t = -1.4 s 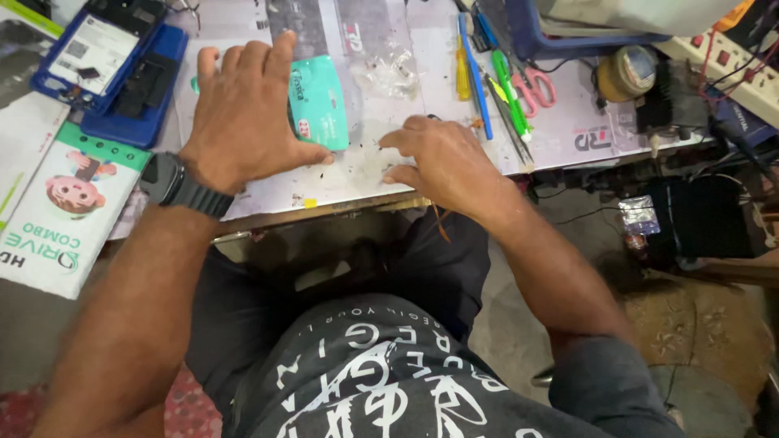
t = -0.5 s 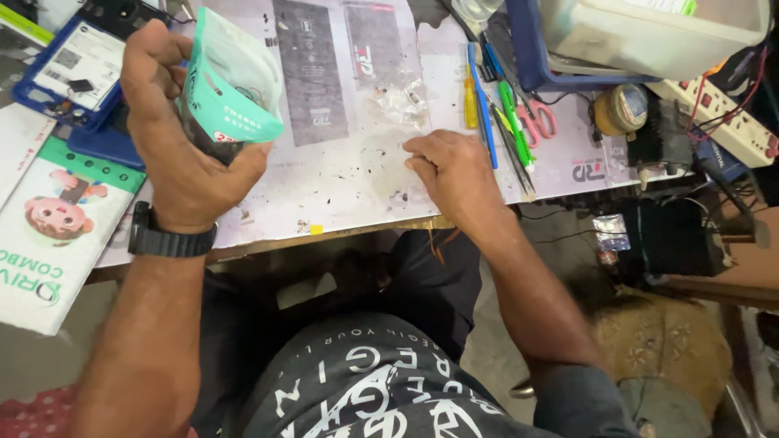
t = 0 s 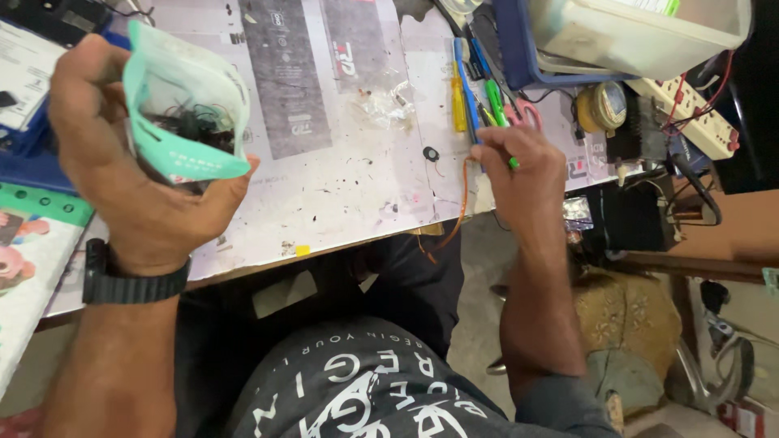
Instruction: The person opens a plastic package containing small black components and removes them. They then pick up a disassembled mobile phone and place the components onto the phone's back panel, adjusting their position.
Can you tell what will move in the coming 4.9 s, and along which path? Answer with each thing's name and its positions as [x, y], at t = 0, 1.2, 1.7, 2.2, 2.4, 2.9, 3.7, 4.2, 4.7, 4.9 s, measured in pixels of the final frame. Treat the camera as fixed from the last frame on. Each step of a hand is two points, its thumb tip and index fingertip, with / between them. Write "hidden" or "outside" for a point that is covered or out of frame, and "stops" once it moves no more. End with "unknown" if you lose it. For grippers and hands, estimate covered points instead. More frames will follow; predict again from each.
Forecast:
teal and clear plastic pouch: [186, 112] [161, 121] [176, 122] [144, 118] [136, 98] [164, 108] [162, 110] [191, 164] [236, 213] [237, 220]
small black oval component: [431, 155] [439, 148] [565, 139] [551, 158] [470, 169] [440, 171] stops
left hand: [241, 158]/[103, 57] [228, 165]/[175, 110] [227, 164]/[204, 149] [197, 167]/[127, 116] [219, 154]/[75, 58] [232, 154]/[86, 58] [228, 153]/[79, 51] [250, 170]/[80, 113] [269, 196]/[152, 194] [275, 203]/[163, 200]
right hand: [462, 148]/[468, 131] [449, 153]/[457, 135] [551, 149]/[560, 141] [543, 162]/[547, 155] [485, 171]/[484, 163] [456, 99]/[457, 94] [441, 122]/[443, 125] [390, 163]/[398, 152] [341, 211]/[346, 173] [331, 229]/[341, 197]

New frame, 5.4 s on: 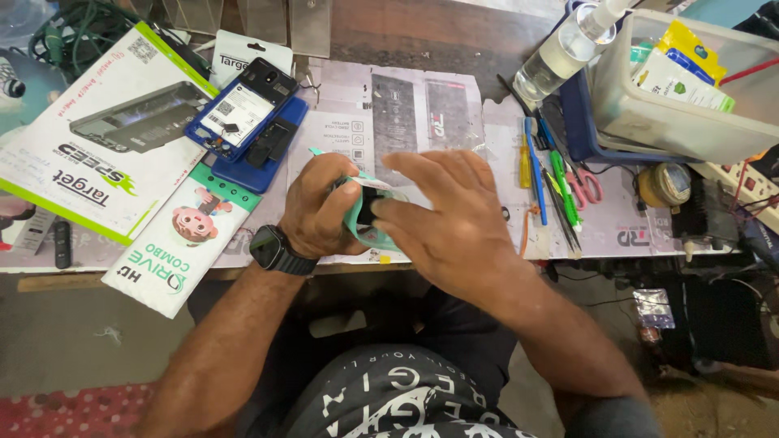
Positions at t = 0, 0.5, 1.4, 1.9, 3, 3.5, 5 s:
teal and clear plastic pouch: [369, 212] [361, 206] [386, 210] [388, 204] [394, 205] [395, 202] [421, 196]
left hand: [388, 212]/[353, 185] [392, 212]/[367, 179] [392, 207]/[386, 173] [391, 206]/[384, 170] [398, 204]/[390, 167] [399, 202]/[389, 168] [420, 240]/[410, 185]
right hand: [384, 232]/[380, 213] [377, 193]/[375, 191] [387, 195]/[389, 194] [391, 216]/[396, 201] [388, 202]/[384, 187] [393, 208]/[390, 196] [432, 185]/[420, 189]

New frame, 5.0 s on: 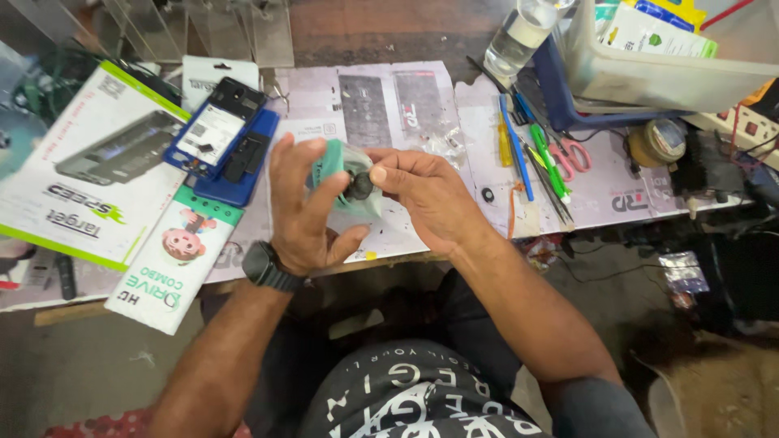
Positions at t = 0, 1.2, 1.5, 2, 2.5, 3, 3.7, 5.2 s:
teal and clear plastic pouch: [347, 180] [345, 174] [342, 172] [334, 172] [359, 104] [360, 92] [364, 105] [364, 105]
small round black speaker component: [360, 186] [347, 181] [328, 163] [301, 168] [264, 182] [262, 228] [305, 246] [342, 211]
left hand: [371, 225]/[343, 171] [348, 172]/[340, 163] [325, 165]/[329, 164] [290, 170]/[303, 158] [249, 187]/[265, 184] [246, 232]/[258, 234] [297, 258]/[292, 252] [221, 136]/[187, 117]
right hand: [378, 170]/[368, 176] [357, 199]/[353, 177] [358, 189]/[357, 178] [351, 195]/[343, 175] [377, 118]/[381, 125] [371, 104]/[382, 118] [320, 241]/[315, 237] [350, 211]/[344, 204]

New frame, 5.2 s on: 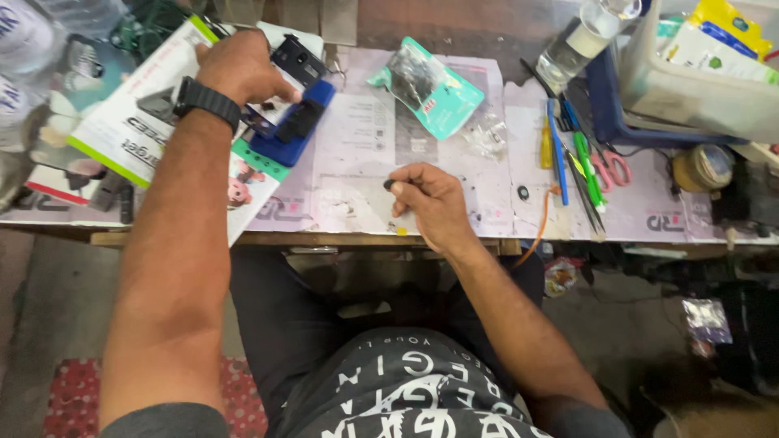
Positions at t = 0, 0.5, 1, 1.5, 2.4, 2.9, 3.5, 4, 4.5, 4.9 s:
small round black speaker component: [389, 185] [394, 185] [407, 183] [422, 196] [415, 207] [411, 207] [413, 215] [420, 216] [435, 211] [436, 211]
disassembled blue mobile phone: [280, 83] [274, 90] [292, 89] [368, 172] [404, 208] [401, 208] [403, 217] [405, 217] [404, 219] [400, 207]
left hand: [289, 99]/[261, 76] [275, 74]/[266, 70] [276, 60]/[286, 63] [358, 156]/[363, 149] [407, 211]/[404, 212] [403, 211]/[401, 215] [399, 217]/[403, 222] [404, 219]/[409, 220] [409, 220]/[408, 220] [392, 216]/[408, 189]
right hand: [397, 186]/[392, 178] [403, 186]/[399, 178] [415, 184]/[411, 175] [434, 203]/[433, 196] [420, 212]/[421, 208] [410, 220]/[420, 193] [411, 224]/[421, 205] [417, 227]/[425, 208] [436, 215]/[430, 204] [438, 218]/[440, 205]

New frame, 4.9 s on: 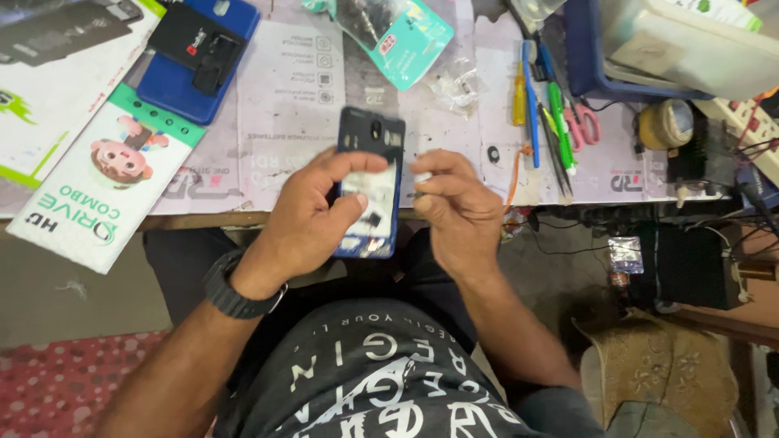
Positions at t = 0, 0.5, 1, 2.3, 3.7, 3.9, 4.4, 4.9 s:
small round black speaker component: [417, 195] [377, 218] [353, 204] [342, 209] stops
disassembled blue mobile phone: [368, 184] [344, 138] stops
left hand: [362, 200]/[382, 165] [348, 183]/[356, 156] [347, 180]/[355, 142] [340, 183]/[348, 146] stops
right hand: [419, 204]/[423, 188] [385, 221]/[385, 214] [363, 204]/[367, 199] [356, 218]/[350, 205] [352, 205]/[383, 135] [352, 208]/[382, 131] [352, 209]/[384, 128] [354, 207]/[389, 127]

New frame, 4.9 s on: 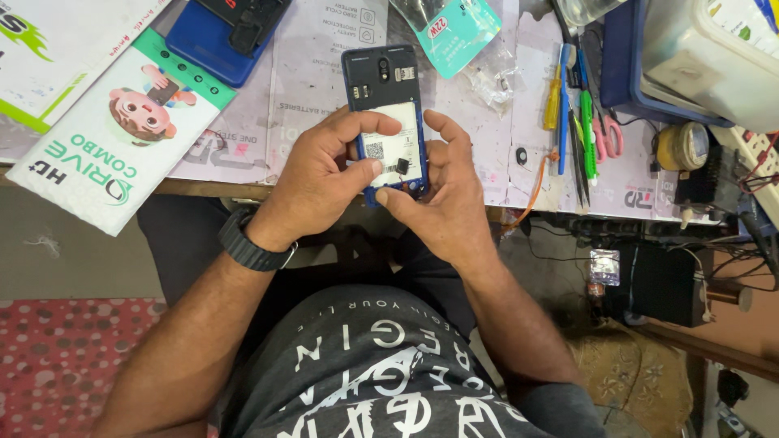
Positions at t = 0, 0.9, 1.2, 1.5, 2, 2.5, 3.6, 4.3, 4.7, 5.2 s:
small round black speaker component: [375, 196] [383, 193] [386, 192] [386, 199] [383, 199] [379, 195] [354, 173] [362, 171] [366, 171] [360, 165]
disassembled blue mobile phone: [385, 124] [390, 132] [396, 137] [402, 162] [396, 147] [388, 133] [357, 103] [365, 98] [366, 100] [355, 93]
black plastic phone cover strip: [252, 24] [252, 24] [254, 14] [264, 16] outside [486, 166] [439, 153] [404, 179] [420, 176] [431, 160]
left hand: [375, 168]/[394, 131] [376, 162]/[398, 126] [382, 162]/[401, 128] [387, 166]/[403, 130] [383, 167]/[404, 137] [378, 162]/[395, 129] [351, 126]/[365, 104] [346, 104]/[376, 103] [349, 107]/[376, 105] [334, 104]/[362, 97]
right hand: [386, 193]/[431, 116] [392, 66]/[396, 31] [265, 51]/outside [247, 58]/outside [296, 21]/outside [472, 190]/[493, 139] [444, 177]/[449, 136] [417, 192]/[404, 166] [423, 181]/[427, 167] [455, 160]/[455, 134]

